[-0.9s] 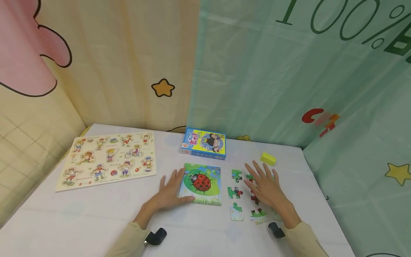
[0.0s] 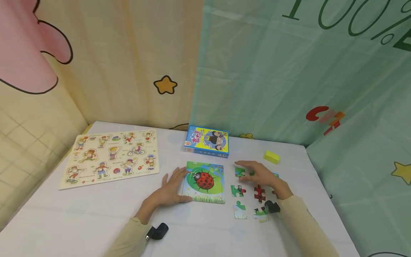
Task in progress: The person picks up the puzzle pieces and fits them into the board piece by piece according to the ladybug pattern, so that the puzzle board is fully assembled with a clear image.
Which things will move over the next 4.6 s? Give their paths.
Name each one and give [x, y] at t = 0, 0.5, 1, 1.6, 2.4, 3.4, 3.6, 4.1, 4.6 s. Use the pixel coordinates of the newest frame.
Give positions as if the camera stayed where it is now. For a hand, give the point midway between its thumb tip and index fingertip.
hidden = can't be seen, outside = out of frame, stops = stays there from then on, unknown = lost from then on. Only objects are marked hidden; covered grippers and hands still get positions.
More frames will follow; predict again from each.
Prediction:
green corner puzzle piece: [240, 172] [240, 173] [232, 171] [216, 170] [199, 170] [192, 167] stops
right hand: [236, 172] [237, 176] [229, 174] [208, 174] [191, 175] [192, 173] [194, 171] [218, 170] [248, 172]

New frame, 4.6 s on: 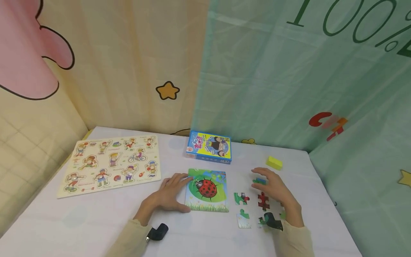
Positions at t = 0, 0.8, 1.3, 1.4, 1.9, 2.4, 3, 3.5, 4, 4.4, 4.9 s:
blue and green edge puzzle piece: [260, 181] [260, 182] [260, 181] [259, 179] [243, 176] [229, 175] [213, 177] [208, 176] stops
right hand: [251, 179] [256, 185] [256, 183] [254, 181] [238, 178] [224, 179] [206, 182] [202, 181] [201, 183] [204, 182] [234, 179]

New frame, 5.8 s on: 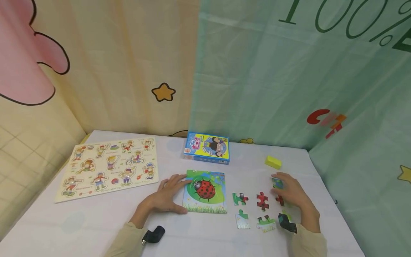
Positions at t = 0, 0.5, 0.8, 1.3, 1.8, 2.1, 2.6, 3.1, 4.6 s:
blue corner puzzle piece: [277, 183] [278, 185] [279, 185] [280, 183] [244, 177] [224, 179] [220, 178] stops
right hand: [271, 185] [274, 187] [275, 187] [276, 185] [237, 179] [219, 182] [214, 181] stops

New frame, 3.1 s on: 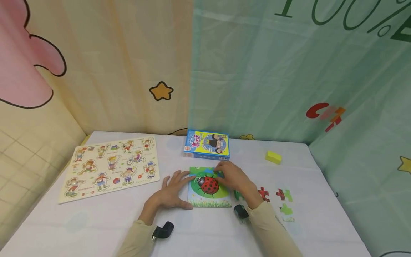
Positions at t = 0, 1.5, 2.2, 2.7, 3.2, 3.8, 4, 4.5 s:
ladybug head puzzle piece: [238, 196] [238, 196] [241, 194] [241, 194] [235, 190] [200, 184] [197, 184] [195, 184]
right hand: [213, 177] [216, 179] [239, 194] [240, 197] [233, 195] [201, 190] [196, 189] [196, 189]

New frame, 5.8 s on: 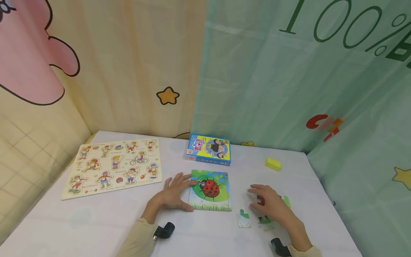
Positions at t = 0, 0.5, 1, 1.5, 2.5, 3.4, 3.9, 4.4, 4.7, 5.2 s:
red spotted puzzle piece: [261, 200] [262, 202] [260, 199] [233, 190] [210, 186] stops
right hand: [249, 199] [260, 204] [258, 201] [231, 193] [205, 188] [205, 189] [202, 191] [201, 189] [201, 192] [202, 193]

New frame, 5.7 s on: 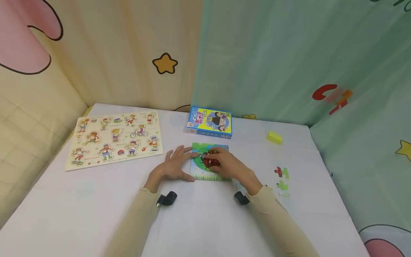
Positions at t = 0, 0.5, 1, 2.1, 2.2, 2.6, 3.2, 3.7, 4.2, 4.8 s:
red and green puzzle piece: [281, 172] [281, 172] [281, 172] [281, 172] [281, 172] [280, 171] [259, 164] [234, 160] [221, 160] [220, 161]
right hand: [205, 164] [207, 164] [207, 166] [278, 174] [278, 173] [277, 172] [255, 166] [230, 162] [216, 163] [214, 164]

